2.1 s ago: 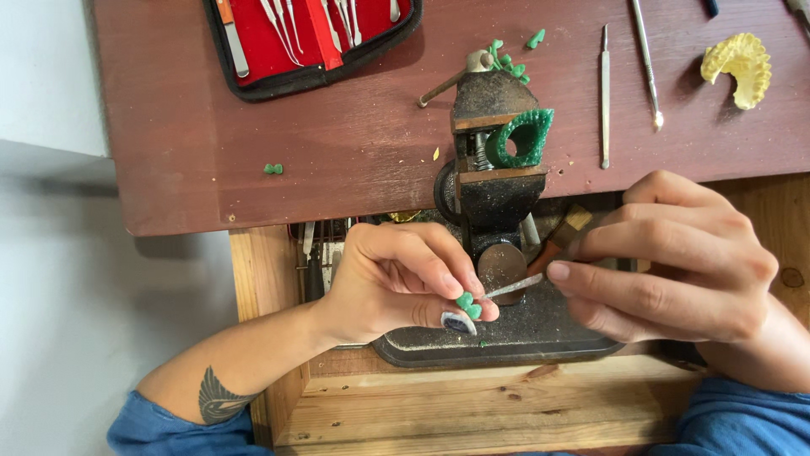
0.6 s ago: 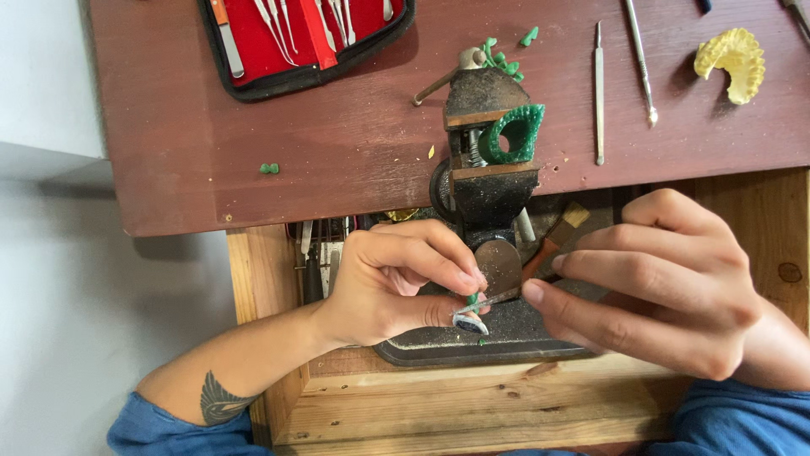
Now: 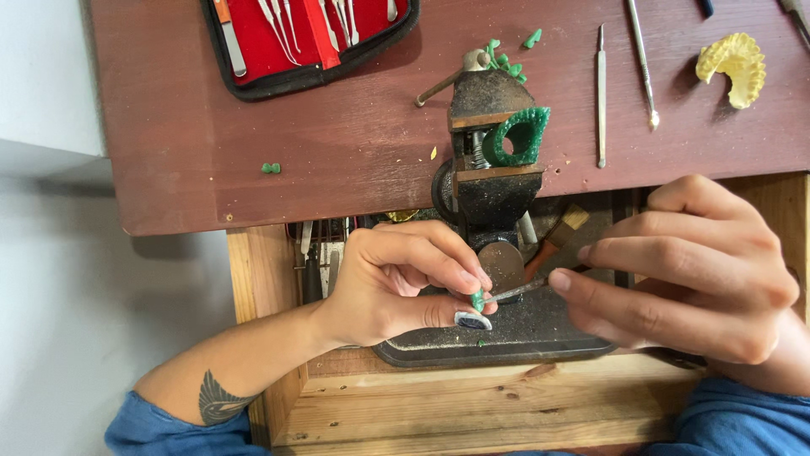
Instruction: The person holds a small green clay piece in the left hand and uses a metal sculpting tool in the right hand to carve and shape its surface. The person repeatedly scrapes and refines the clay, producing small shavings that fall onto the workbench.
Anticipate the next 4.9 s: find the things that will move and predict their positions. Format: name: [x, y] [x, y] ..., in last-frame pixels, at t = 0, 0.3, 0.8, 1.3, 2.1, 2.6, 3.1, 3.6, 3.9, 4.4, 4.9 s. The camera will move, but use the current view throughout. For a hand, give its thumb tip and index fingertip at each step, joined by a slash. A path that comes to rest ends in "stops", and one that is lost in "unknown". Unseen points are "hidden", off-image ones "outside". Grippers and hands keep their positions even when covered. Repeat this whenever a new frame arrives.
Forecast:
flat pointed metal sculpting file: [528, 288] [527, 285] [527, 282] [522, 280] [513, 287] [510, 285] [502, 285] [533, 273] [518, 296] [507, 298] [491, 296]
left hand: [468, 322]/[470, 291] [465, 320]/[467, 288] [462, 320]/[470, 285] [463, 317]/[467, 281] [469, 312]/[471, 287] [468, 312]/[468, 287] [465, 309]/[470, 285] [461, 311]/[461, 295] [467, 313]/[457, 279] [460, 316]/[455, 302] [464, 306]/[452, 288]
right hand: [566, 290]/[558, 280] [565, 285]/[557, 278] [571, 284]/[563, 277] [565, 282]/[555, 274] [556, 293]/[543, 275] [549, 287]/[538, 275] [541, 291]/[528, 273] [573, 272]/[569, 256] [570, 292]/[546, 282] [551, 292]/[537, 287] [531, 300]/[514, 285]

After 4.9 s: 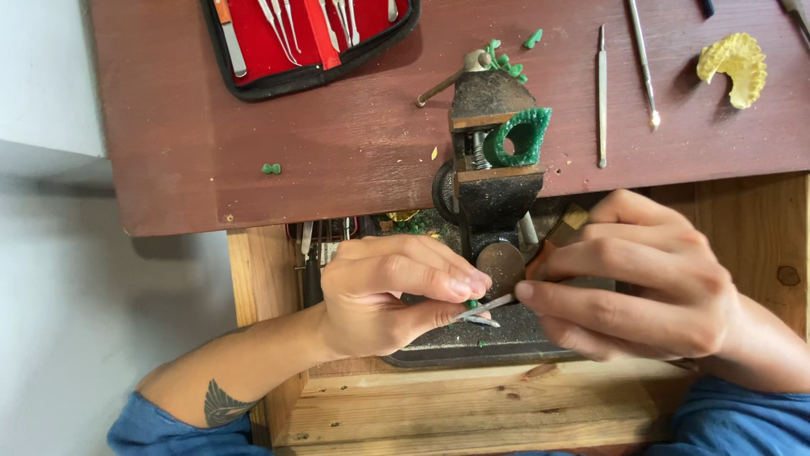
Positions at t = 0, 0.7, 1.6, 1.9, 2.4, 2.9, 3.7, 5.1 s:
flat pointed metal sculpting file: [496, 303] [498, 300] [502, 301] [504, 300] [517, 293] [510, 300] [508, 306] [523, 281]
left hand: [470, 312]/[457, 294] [471, 310]/[456, 297] [468, 315]/[454, 300] [471, 313]/[457, 299] [478, 318]/[461, 292] [474, 305]/[463, 300] [480, 307]/[470, 303] [468, 321]/[475, 283]
right hand: [537, 307]/[519, 291] [546, 308]/[524, 289] [546, 314]/[527, 291] [548, 307]/[530, 291] [558, 292]/[547, 284] [558, 309]/[536, 291] [554, 308]/[537, 298] [557, 276]/[554, 274]

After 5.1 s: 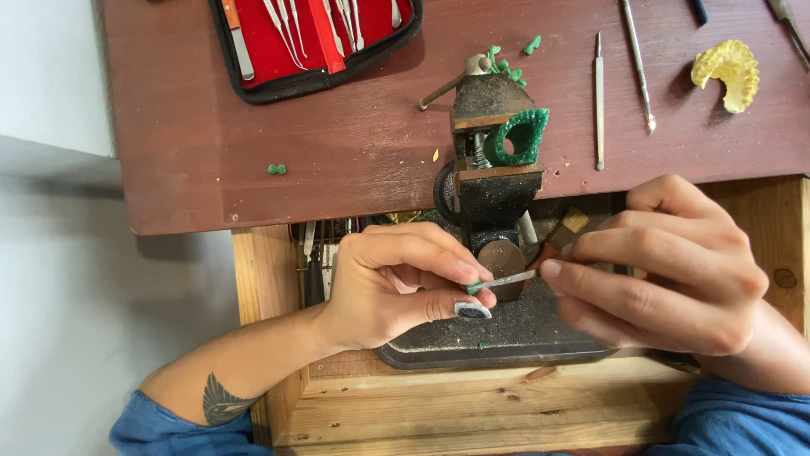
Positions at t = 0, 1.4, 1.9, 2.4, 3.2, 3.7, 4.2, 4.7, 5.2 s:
flat pointed metal sculpting file: [519, 277] [500, 285] [495, 289] [504, 281] [510, 280] [508, 277] [537, 250] [524, 270] [501, 278]
left hand: [466, 316]/[472, 279] [483, 317]/[478, 285] [482, 310]/[477, 286] [481, 311]/[480, 287] [478, 322]/[471, 285] [473, 315]/[472, 276] [468, 318]/[473, 274] [471, 320]/[471, 276] [470, 313]/[469, 269]
right hand: [553, 272]/[549, 270] [553, 276]/[523, 267] [549, 285]/[521, 271] [550, 270]/[527, 265] [554, 267]/[540, 266] [551, 269]/[536, 268] [591, 230]/[567, 233] [573, 255]/[553, 255] [547, 277]/[530, 263]

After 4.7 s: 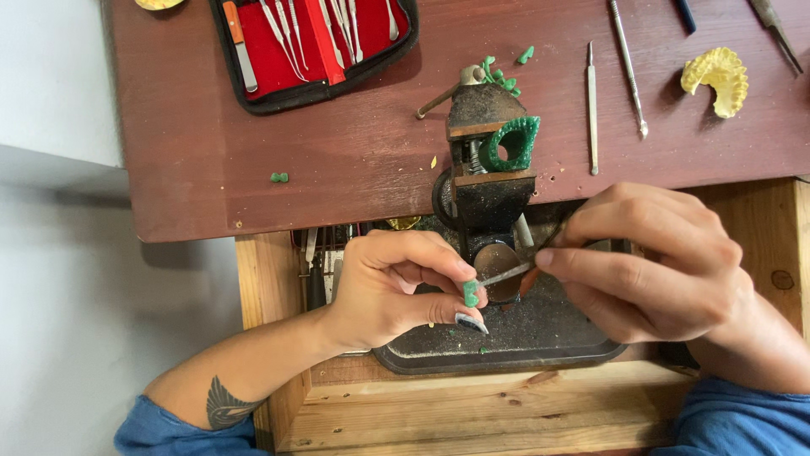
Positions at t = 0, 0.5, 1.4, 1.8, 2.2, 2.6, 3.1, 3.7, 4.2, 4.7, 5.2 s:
flat pointed metal sculpting file: [516, 271] [494, 279] [495, 280] [495, 279] [520, 258] [509, 272] [486, 278] [519, 257] [497, 279] [488, 276] [485, 275]
right hand: [563, 256]/[544, 256] [538, 277]/[522, 265] [543, 280]/[522, 262] [542, 278]/[518, 264] [566, 245]/[554, 243] [554, 263]/[535, 258] [529, 282]/[512, 266] [564, 239]/[549, 242] [543, 280]/[525, 266] [530, 274]/[515, 261] [526, 280]/[513, 263]

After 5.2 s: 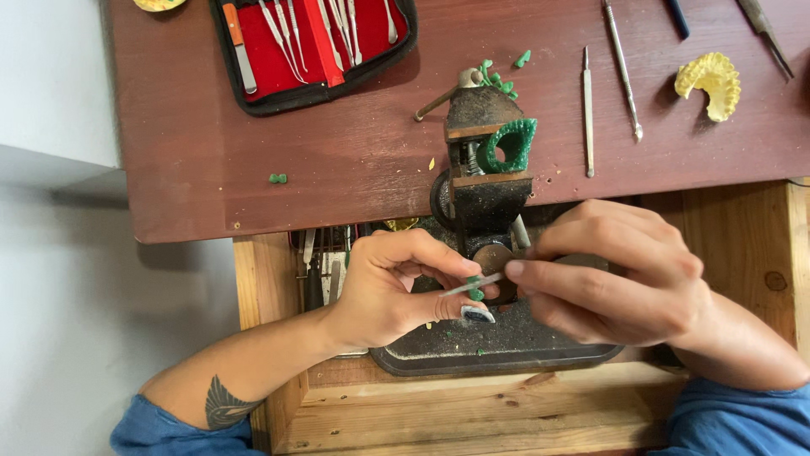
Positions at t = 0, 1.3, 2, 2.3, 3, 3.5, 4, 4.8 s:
flat pointed metal sculpting file: [487, 280] [503, 285] [509, 291] [518, 272] [524, 269] [507, 272] [505, 273] [507, 292]
left hand: [472, 313]/[470, 273] [477, 302]/[486, 276] [478, 308]/[487, 282] [475, 307]/[487, 267] [463, 302]/[460, 280] [460, 315]/[464, 246] [462, 313]/[465, 273] [475, 315]/[466, 284]
right hand: [527, 284]/[514, 267] [542, 281]/[527, 272] [549, 285]/[535, 278] [558, 270]/[544, 257] [566, 258]/[552, 255] [553, 266]/[536, 257] [547, 267]/[531, 257] [547, 288]/[531, 283]

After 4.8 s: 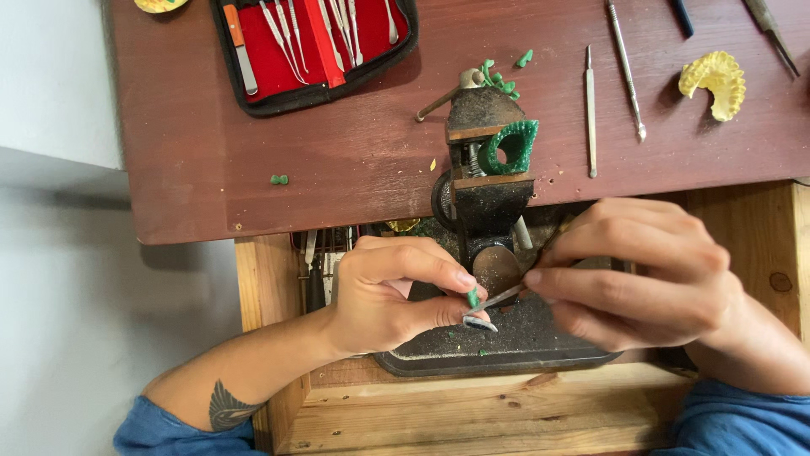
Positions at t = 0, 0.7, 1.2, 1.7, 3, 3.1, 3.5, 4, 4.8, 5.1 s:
left hand: [475, 316]/[466, 285] [475, 313]/[468, 288] [476, 316]/[470, 292] [476, 317]/[469, 284] [476, 315]/[470, 276] [473, 312]/[470, 275] [475, 290]/[465, 279] [477, 300]/[468, 278] [481, 302]/[473, 281] [476, 308]/[474, 287]
right hand: [547, 290]/[531, 285] [539, 290]/[521, 278] [543, 292]/[524, 280] [553, 287]/[538, 280] [557, 281]/[538, 278] [547, 284]/[532, 280] [553, 292]/[540, 278] [549, 298]/[537, 281] [536, 287]/[522, 275] [540, 302]/[514, 278]

